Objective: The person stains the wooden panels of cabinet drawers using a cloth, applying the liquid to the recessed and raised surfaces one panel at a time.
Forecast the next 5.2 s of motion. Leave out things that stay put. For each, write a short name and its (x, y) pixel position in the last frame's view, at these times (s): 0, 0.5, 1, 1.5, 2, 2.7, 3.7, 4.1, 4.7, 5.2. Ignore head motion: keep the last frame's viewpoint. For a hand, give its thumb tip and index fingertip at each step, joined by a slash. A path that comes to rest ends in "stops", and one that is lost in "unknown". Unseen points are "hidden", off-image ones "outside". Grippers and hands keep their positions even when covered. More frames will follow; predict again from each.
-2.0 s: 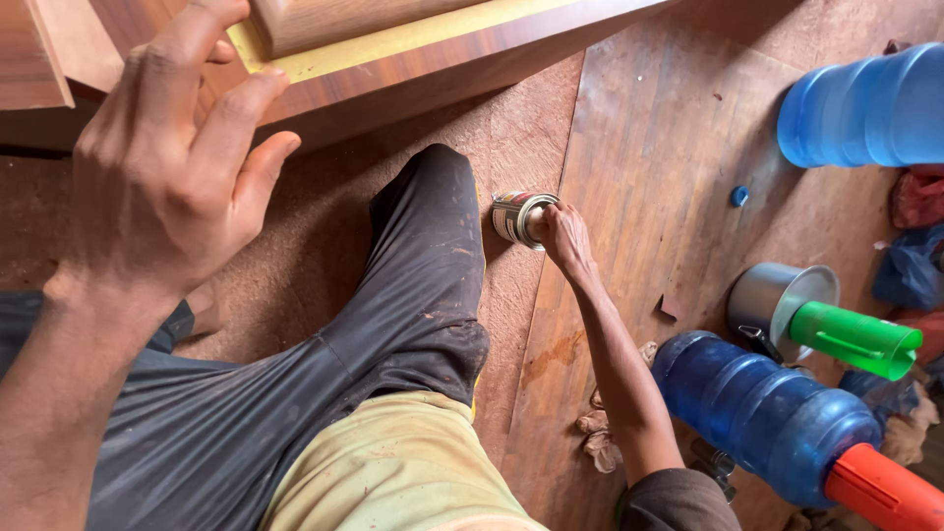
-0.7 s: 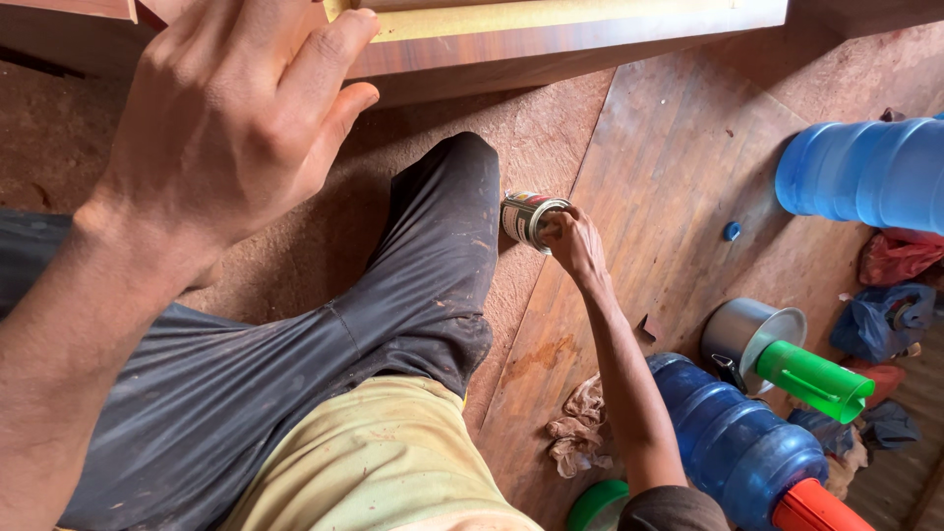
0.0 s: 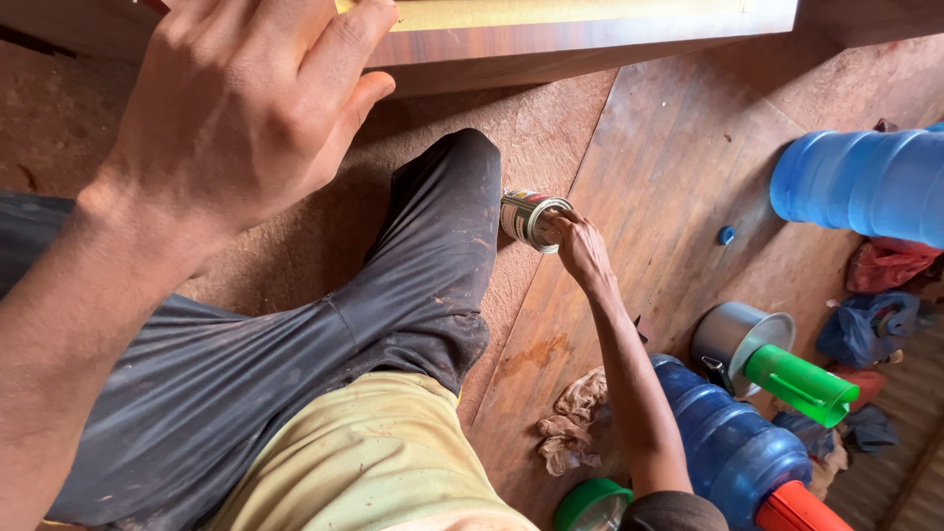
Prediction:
left hand: (371, 83)/(369, 3) (369, 82)/(339, 13) (378, 82)/(348, 5) (373, 82)/(338, 10) (374, 85)/(337, 7) (371, 91)/(333, 15) (369, 78)/(319, 30) (369, 81)/(324, 24) (358, 79)/(319, 37) (363, 76)/(325, 22)
right hand: (560, 229)/(550, 218) (557, 238)/(560, 223) (556, 222)/(552, 218) (551, 235)/(549, 221) (555, 223)/(553, 216) (552, 232)/(554, 221) (558, 231)/(559, 220) (554, 228)/(561, 213) (558, 250)/(546, 217) (557, 232)/(557, 221)

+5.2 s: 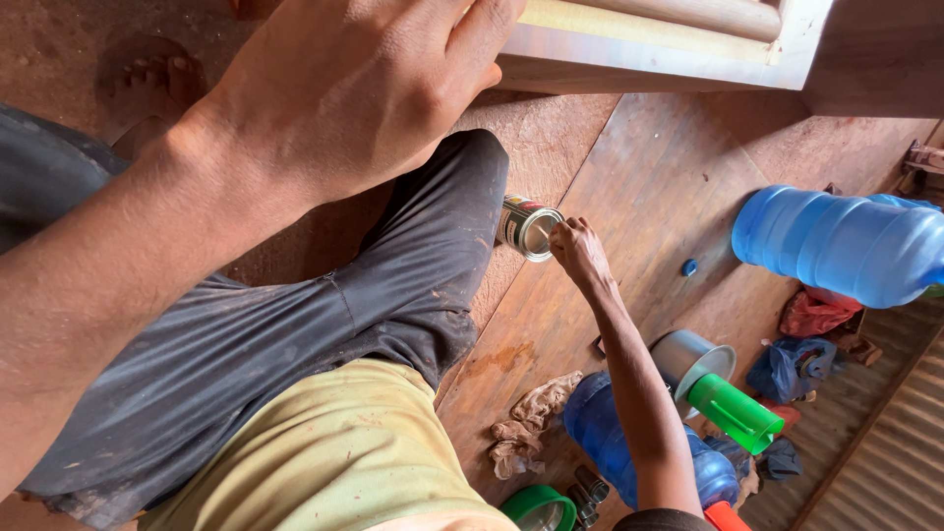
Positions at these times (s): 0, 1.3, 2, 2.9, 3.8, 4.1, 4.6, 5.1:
small crumpled staining cloth: (556, 233) (553, 231) (556, 234) (561, 236) (595, 261) (625, 234) (749, 169) (709, 129)
wooden drawer with yellow-taped front panel: (627, 27) (627, 27) (627, 27) (627, 27) outside outside outside (584, 3)
left hand: (487, 58)/outside (481, 60)/outside (483, 57)/outside (482, 61)/(467, 2) outside outside (400, 124)/(368, 105) (362, 130)/(333, 102)
right hand: (553, 245)/(555, 235) (547, 251)/(552, 227) (553, 241)/(556, 230) (556, 243)/(557, 234) (602, 268)/(613, 254) (643, 245)/(641, 224) (794, 190)/(779, 155) (721, 151)/(730, 105)

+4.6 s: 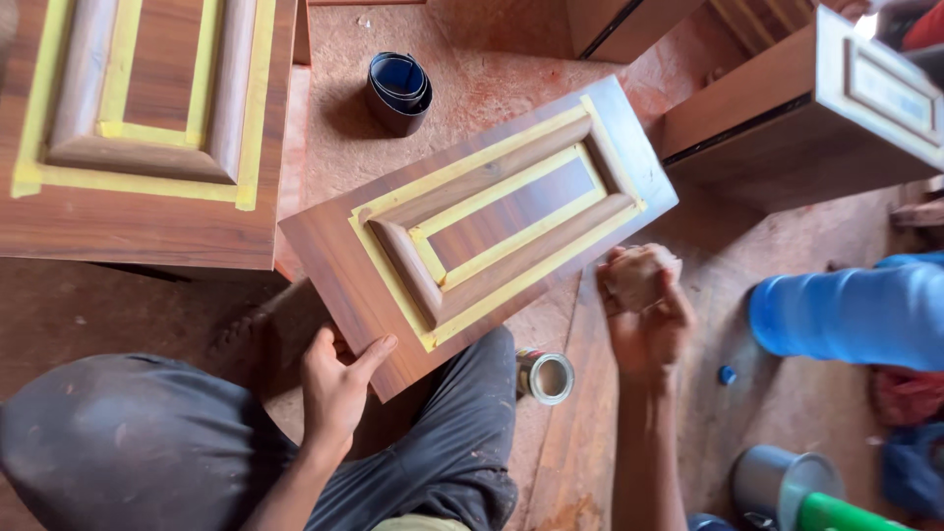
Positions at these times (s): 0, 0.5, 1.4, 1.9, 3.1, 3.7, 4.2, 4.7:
small crumpled staining cloth: (636, 277) (576, 270) (457, 296) (642, 211) (597, 174) (389, 223) (466, 188) (437, 176)
wooden drawer with yellow-taped front panel: (499, 221) (478, 224) (470, 230) (474, 239) (482, 240) (480, 228) (491, 235) (478, 227)
left hand: (390, 338)/(371, 334) (369, 350)/(351, 340) (363, 346)/(346, 325) (368, 351)/(350, 332) (375, 351)/(352, 325) (368, 344)/(350, 325) (379, 337)/(361, 321) (381, 329)/(364, 320)
right hand: (670, 280)/(650, 261) (586, 281)/(583, 252) (506, 308)/(468, 290) (639, 206)/(632, 213) (606, 165)/(607, 168) (451, 216)/(403, 204) (490, 197)/(448, 209) (444, 202)/(431, 164)

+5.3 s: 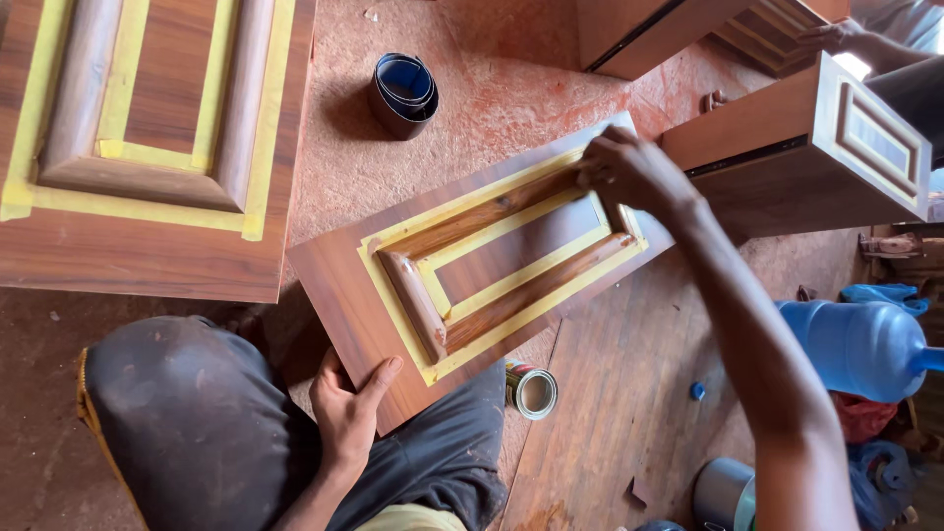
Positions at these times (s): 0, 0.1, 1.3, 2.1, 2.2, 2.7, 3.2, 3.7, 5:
small crumpled staining cloth: (593, 171) (571, 172) (632, 231) (687, 238) (659, 252) (460, 331) (479, 312) (423, 321) (471, 337)
wooden drawer with yellow-taped front panel: (504, 257) (503, 257) (499, 256) (504, 261) (499, 261) (512, 255) (502, 247) (483, 262) (484, 255)
left hand: (394, 362)/(375, 345) (393, 361)/(375, 343) (390, 361)/(369, 338) (394, 370)/(373, 346) (392, 371)/(369, 347) (402, 367)/(379, 342) (364, 343)/(377, 345) (370, 339)/(364, 361) (371, 345)/(364, 370)
right hand: (590, 183)/(584, 172) (562, 194)/(550, 184) (643, 229)/(623, 226) (674, 234)/(676, 229) (651, 262)/(660, 245) (478, 350)/(460, 326) (495, 342)/(474, 315) (444, 345)/(403, 316) (477, 337)/(458, 324)

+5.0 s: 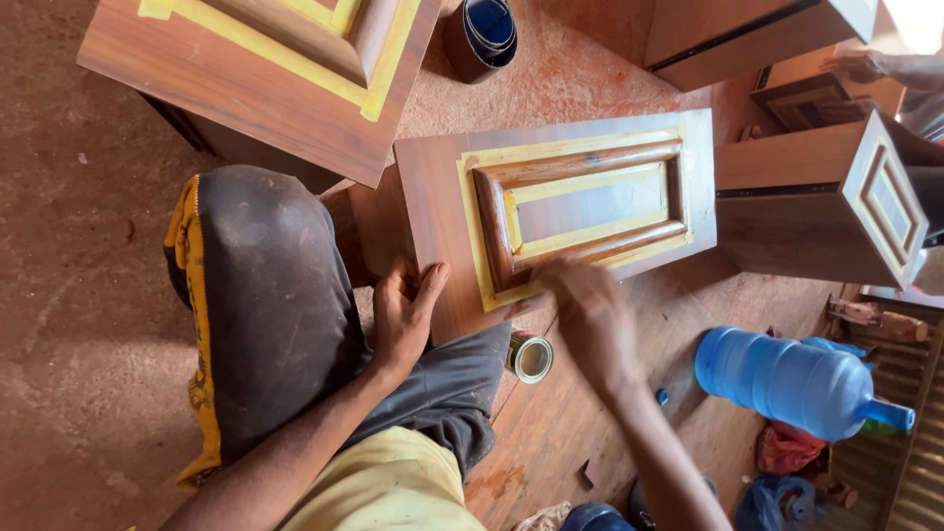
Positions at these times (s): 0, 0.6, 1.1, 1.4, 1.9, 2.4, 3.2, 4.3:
small crumpled staining cloth: (546, 280) (603, 146) (590, 151) (710, 130) (724, 208) (474, 145) (624, 117) (750, 260)
wooden drawer with yellow-taped front panel: (572, 208) (571, 202) (586, 197) (591, 203) (577, 187) (595, 229) (584, 217) (612, 186)
left hand: (442, 268)/(426, 292) (430, 271)/(424, 283) (430, 263)/(429, 265) (433, 270)/(430, 258) (434, 270)/(431, 264) (486, 308)/(467, 286) (470, 314)/(455, 306) (456, 260)/(454, 272)
right hand: (550, 281)/(538, 265) (620, 163)/(593, 139) (622, 180)/(590, 140) (710, 144)/(696, 129) (754, 200)/(729, 189) (481, 167)/(442, 156) (621, 124)/(608, 131) (754, 252)/(739, 238)

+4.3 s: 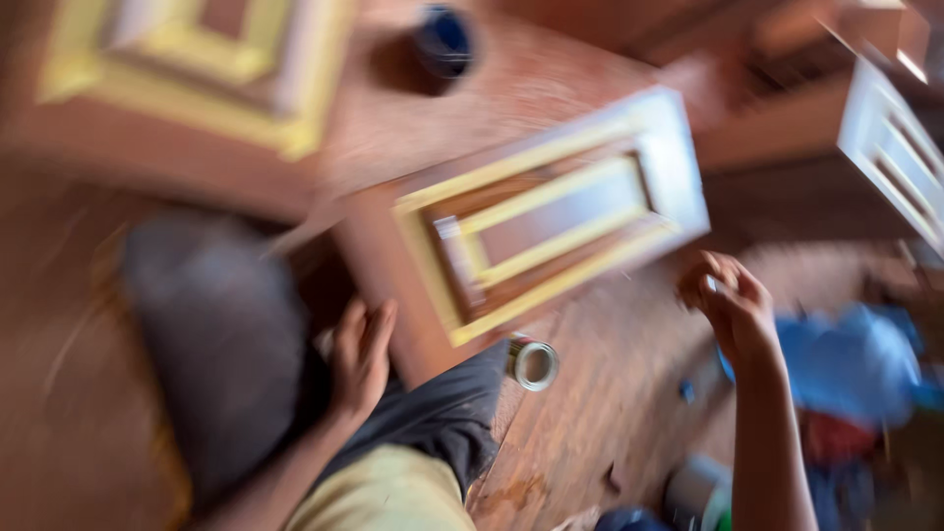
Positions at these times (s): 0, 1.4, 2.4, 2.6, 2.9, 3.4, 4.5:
small crumpled staining cloth: (699, 283) (354, 231) (370, 206) (451, 198) (438, 258) (448, 238) (680, 173)
wooden drawer with yellow-taped front panel: (538, 226) (288, 393) (506, 286) (501, 268) (521, 232) (545, 229) (500, 268)
left hand: (389, 308)/(390, 319) (178, 368)/(149, 380) (357, 349)/(411, 359) (335, 330)/(382, 343) (346, 306)/(376, 313) (343, 304)/(367, 317) (328, 352)/(336, 335)
right hand: (701, 276)/(688, 259) (383, 253)/(349, 239) (403, 227)/(357, 205) (457, 213)/(437, 193) (473, 298)/(425, 267) (483, 261)/(453, 246) (677, 176)/(675, 168)

